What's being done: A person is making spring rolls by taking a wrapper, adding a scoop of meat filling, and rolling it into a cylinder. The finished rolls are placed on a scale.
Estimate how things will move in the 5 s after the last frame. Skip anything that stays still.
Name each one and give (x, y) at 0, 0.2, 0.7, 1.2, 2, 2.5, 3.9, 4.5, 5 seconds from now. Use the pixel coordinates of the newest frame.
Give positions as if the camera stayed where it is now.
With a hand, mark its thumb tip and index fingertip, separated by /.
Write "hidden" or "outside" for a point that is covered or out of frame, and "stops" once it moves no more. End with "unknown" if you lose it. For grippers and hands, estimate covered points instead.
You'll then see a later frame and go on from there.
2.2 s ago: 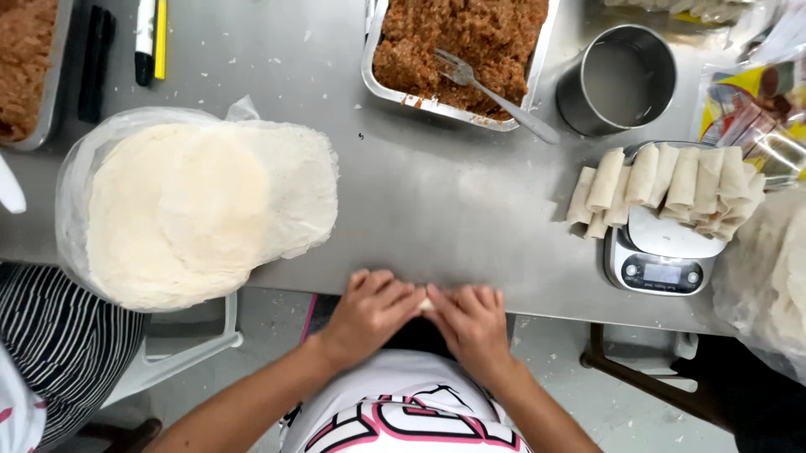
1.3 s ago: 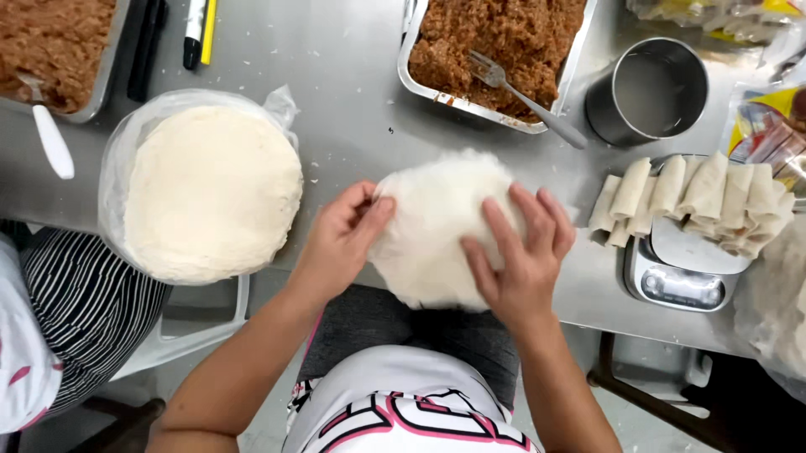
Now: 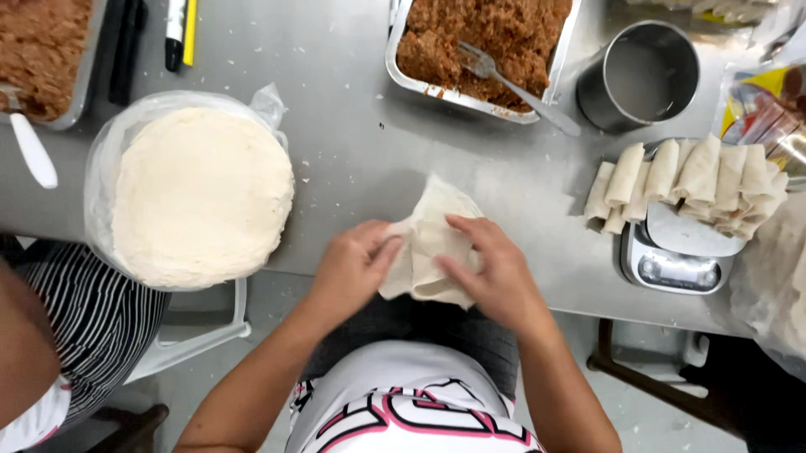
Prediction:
metal fork: (514, 88) (514, 88) (514, 88) (514, 88) (514, 88) (508, 84) (529, 70) (499, 80) (503, 256)
spring roll wrapper: (432, 242) (436, 253) (434, 239) (443, 217) (440, 237) (434, 213) (456, 214) stops
lacy-edged spring roll wrapper: hidden hidden (393, 275) (258, 222) stops
left hand: (406, 241)/(407, 239) (402, 251)/(411, 243) (392, 225)/(385, 207) (383, 257)/(357, 190) (392, 189)/(388, 155) (462, 296)/(484, 245) (463, 273)/(467, 213) (435, 263)/(416, 207) (435, 272)/(406, 210)
right hand: (439, 255)/(446, 216) (432, 237)/(434, 229) (438, 231)/(437, 225) (425, 260)/(420, 216) (481, 185)/(497, 176) (532, 100)/(541, 80) (557, 81)/(543, 72) (521, 105)/(508, 91) (548, 272)/(526, 264)

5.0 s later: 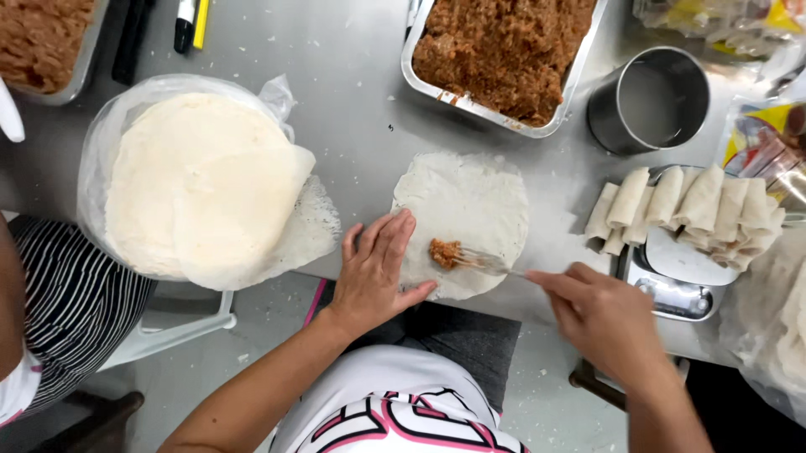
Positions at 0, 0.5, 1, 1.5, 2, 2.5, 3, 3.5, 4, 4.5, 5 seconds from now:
metal fork: (506, 269) (484, 254) (519, 167) (530, 113) stops
spring roll wrapper: (461, 224) (461, 224) (458, 223) (468, 204) (465, 198) (474, 202) (468, 194) (466, 199) (459, 213) (460, 206) (465, 209)
left hand: (436, 280)/(413, 216) (436, 280)/(415, 217) (427, 290)/(426, 254) (443, 202)/(444, 191) (439, 228)/(454, 220) (428, 239)/(441, 235) (450, 239)/(456, 238) (447, 245)/(448, 246) (448, 261)/(444, 255) (431, 236)/(433, 232) (445, 227)/(447, 218)
right hand: (549, 289)/(527, 279) (513, 266)/(496, 260) (548, 191)/(537, 187) (513, 176)/(511, 178) (461, 238)/(458, 233) (432, 263)/(437, 233) (464, 243)/(462, 237) (632, 88)/(632, 112) (460, 218)/(465, 168) (459, 243)/(468, 233) (464, 226)/(468, 225)

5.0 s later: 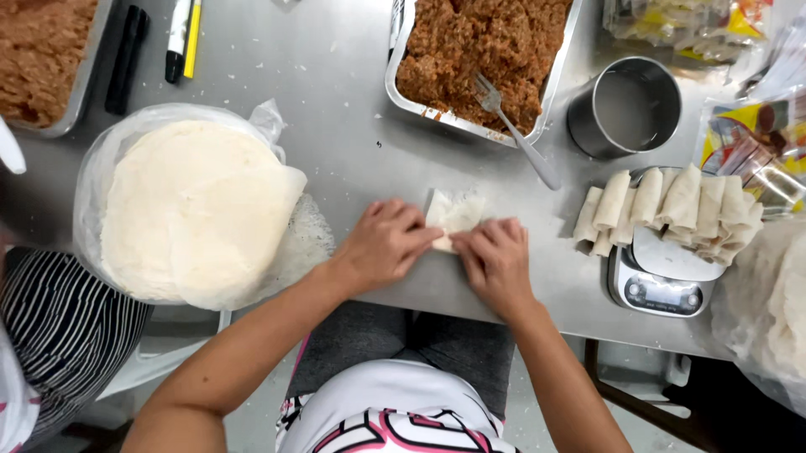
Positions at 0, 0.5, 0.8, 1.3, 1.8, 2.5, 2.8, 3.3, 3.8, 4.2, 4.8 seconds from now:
metal fork: (514, 130) (514, 130) (514, 130) (514, 130) (514, 130) (514, 130) (514, 130) (518, 125) (502, 105) (501, 215) (489, 281)
spring roll wrapper: (453, 221) (460, 204) (461, 197) (452, 249) hidden hidden hidden hidden hidden hidden hidden
lacy-edged spring roll wrapper: (254, 237) (254, 237) (254, 237) (254, 237) (254, 237) (399, 267) (451, 255) (446, 238) (447, 247) stops
left hand: (435, 240)/(437, 231) (445, 210)/(451, 203) (450, 201)/(460, 189) (448, 256)/(449, 238) (406, 262)/(407, 221) (373, 260)/(380, 264) (408, 238)/(405, 225) (467, 304)/(482, 254) (433, 284)/(420, 226) (434, 296)/(411, 232) (436, 305)/(409, 239)
right hand: (453, 237)/(457, 237) (465, 212)/(471, 210) (466, 201)/(470, 186) (451, 257)/(454, 238) (661, 220)/(705, 229) (457, 294)/(480, 214) (481, 243)/(484, 245) (549, 168)/(546, 153) (526, 125)/(510, 123) (532, 239)/(513, 227) (523, 300)/(500, 285)

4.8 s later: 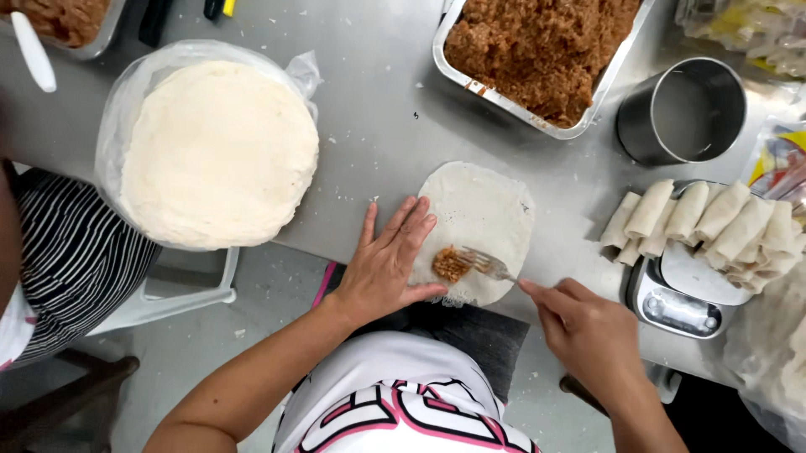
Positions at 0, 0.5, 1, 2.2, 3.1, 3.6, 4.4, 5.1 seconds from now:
metal fork: (506, 274) (529, 143) (545, 104) stops
lacy-edged spring roll wrapper: (472, 233) (472, 233) (475, 201) (500, 214) (476, 211) (459, 234) (461, 221) (470, 210)
left hand: (448, 291)/(433, 220) (430, 296)/(431, 279) (458, 253)/(459, 231) (473, 265)/(491, 254) (464, 251)/(467, 254) (439, 289)/(436, 275) (434, 249)/(441, 243) (449, 224)/(459, 218)
right hand: (539, 298)/(517, 279) (552, 173)/(539, 164) (463, 247)/(465, 227) (513, 268)/(515, 260) (495, 218)/(492, 204) (491, 241)/(497, 192) (463, 257)/(470, 250) (465, 237)/(472, 229)

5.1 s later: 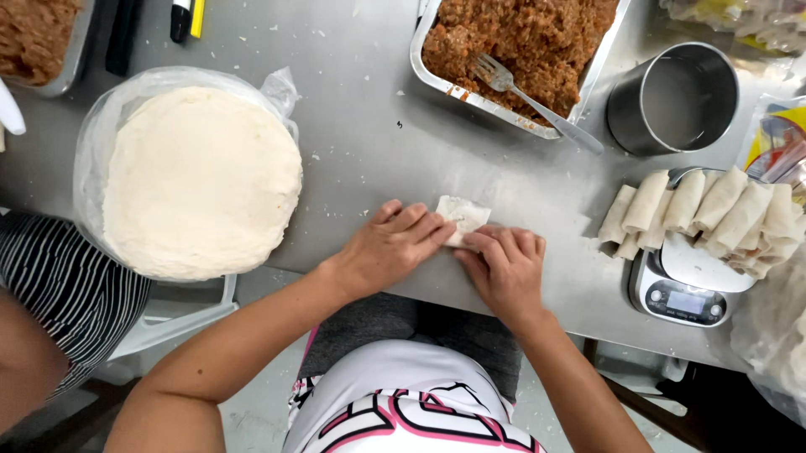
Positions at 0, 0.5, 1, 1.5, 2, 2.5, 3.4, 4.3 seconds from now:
lacy-edged spring roll wrapper: (462, 220) (467, 211) (458, 262) (494, 280) (672, 216) (675, 211) hidden hidden
left hand: (442, 236)/(452, 228) (459, 204)/(463, 200) (455, 260)/(457, 247) (457, 316)/(466, 283) (312, 232)/(260, 181) (272, 225)/(248, 177) (266, 218)/(259, 188) (692, 241)/(692, 165)
right hand: (460, 246)/(467, 237) (473, 211)/(475, 200) (467, 263)/(465, 248) (518, 291)/(532, 296) (631, 223)/(661, 207) (477, 262)/(480, 250) (657, 215)/(679, 211) (598, 246)/(658, 239)

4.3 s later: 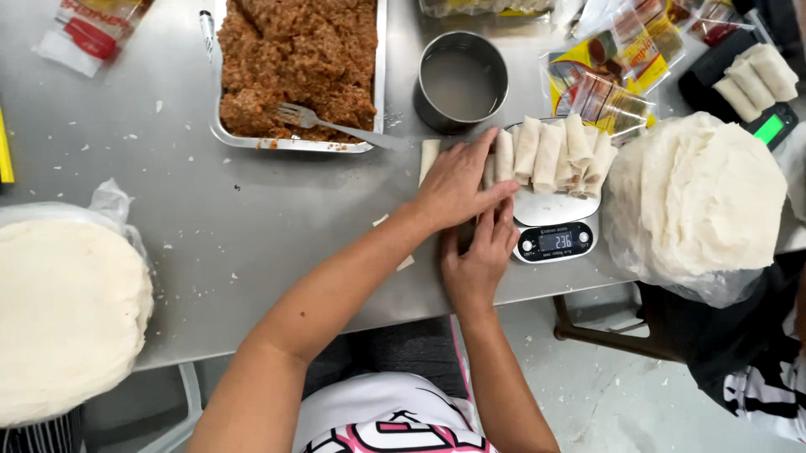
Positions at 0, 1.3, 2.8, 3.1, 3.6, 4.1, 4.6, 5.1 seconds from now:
rolled spring roll: (401, 258) (401, 258) (401, 258) (401, 258) (401, 258) (388, 261) (417, 235) (437, 253)
rolled spring roll: hidden hidden (407, 197) (407, 197) (407, 197) (407, 197) (411, 175) (418, 211)
rolled spring roll: (504, 156) (466, 184) (456, 199) (456, 199) (456, 199) (456, 199) (456, 199) (472, 165)
left hand: (517, 189)/(493, 127) (488, 181)/(471, 152) (433, 297)/(449, 271) (432, 296)/(449, 270) (432, 297)/(448, 271) (415, 288)/(423, 255) (387, 231)/(404, 179) (392, 254)/(405, 210)
right hand: (452, 223)/(490, 198) (449, 222)/(469, 205) (572, 190)/(607, 153) (564, 187)/(591, 147) (568, 196)/(571, 163) (540, 195)/(550, 192) (418, 250)/(437, 227) (433, 222)/(455, 190)

